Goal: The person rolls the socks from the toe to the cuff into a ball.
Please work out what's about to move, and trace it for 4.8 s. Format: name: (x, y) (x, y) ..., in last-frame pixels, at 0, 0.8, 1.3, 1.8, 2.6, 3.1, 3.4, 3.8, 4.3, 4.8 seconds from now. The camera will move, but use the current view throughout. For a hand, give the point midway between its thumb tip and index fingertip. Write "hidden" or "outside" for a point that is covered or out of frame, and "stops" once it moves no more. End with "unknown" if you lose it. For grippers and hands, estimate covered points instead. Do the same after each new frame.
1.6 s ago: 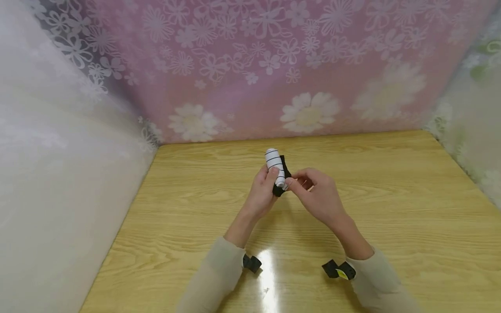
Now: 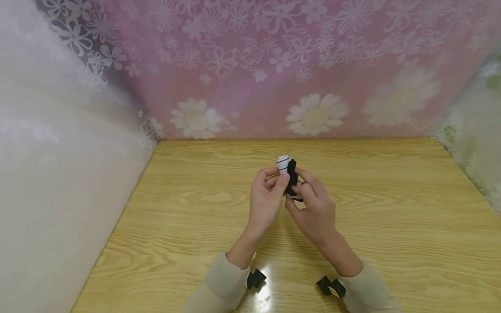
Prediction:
left hand: (290, 173) (291, 176) (294, 176) (290, 178) (289, 174) (300, 180) (301, 180) (300, 182) (297, 183) (292, 178)
right hand: (299, 192) (297, 194) (297, 195) (296, 197) (298, 184) (311, 181) (311, 182) (305, 184) (305, 191) (300, 184)

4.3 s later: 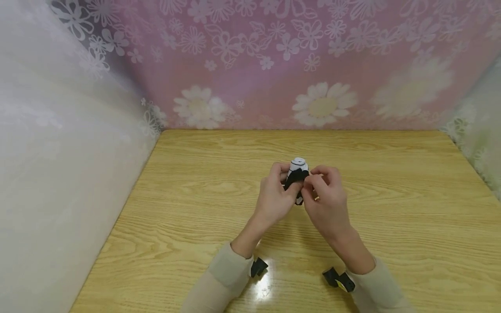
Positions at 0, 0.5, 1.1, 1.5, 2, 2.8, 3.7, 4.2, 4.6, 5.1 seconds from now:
black and white rolled socks: (297, 177) (293, 172) (301, 174) (296, 175) (304, 181) (316, 209) (317, 189) (315, 197) (308, 189) (302, 189)
left hand: (304, 176) (298, 170) (306, 173) (302, 171) (311, 180) (325, 208) (316, 178) (317, 184) (308, 178) (302, 178)
right hand: (312, 183) (307, 176) (313, 171) (313, 181) (321, 180) (328, 188) (321, 181) (321, 188) (316, 181) (315, 190)

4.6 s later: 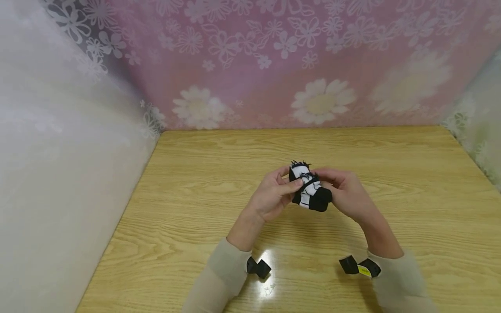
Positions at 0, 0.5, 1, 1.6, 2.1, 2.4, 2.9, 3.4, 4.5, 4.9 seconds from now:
black and white rolled socks: (308, 187) (302, 187) (306, 189) (296, 182) (291, 172) (298, 172) (301, 176) (304, 183) (303, 177) (303, 174)
left hand: (308, 176) (301, 176) (307, 179) (299, 171) (292, 162) (298, 162) (303, 168) (303, 176) (310, 178) (309, 174)
right hand: (316, 178) (315, 187) (315, 199) (310, 198) (305, 183) (317, 179) (322, 185) (325, 191) (329, 182) (327, 179)

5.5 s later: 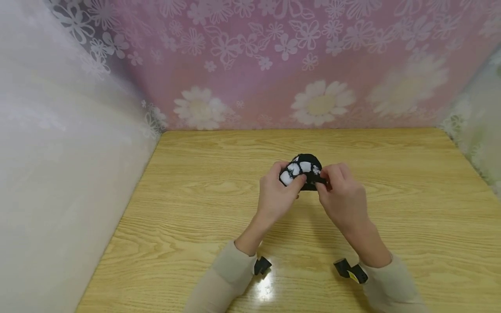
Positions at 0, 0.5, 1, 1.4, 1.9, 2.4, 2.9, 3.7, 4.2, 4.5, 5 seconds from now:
right hand: (328, 177) (319, 182) (316, 170) (321, 169) (314, 169) (320, 170) (318, 170) (315, 171) (316, 172) stops

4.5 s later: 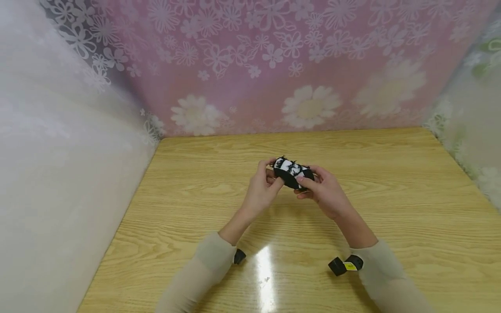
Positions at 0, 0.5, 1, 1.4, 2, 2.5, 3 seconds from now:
black and white rolled socks: (294, 173) (296, 178) (296, 181) (299, 180) (299, 184) (296, 180) (290, 181)
left hand: (286, 169) (287, 173) (287, 179) (283, 183) (286, 189) (290, 181) (287, 175)

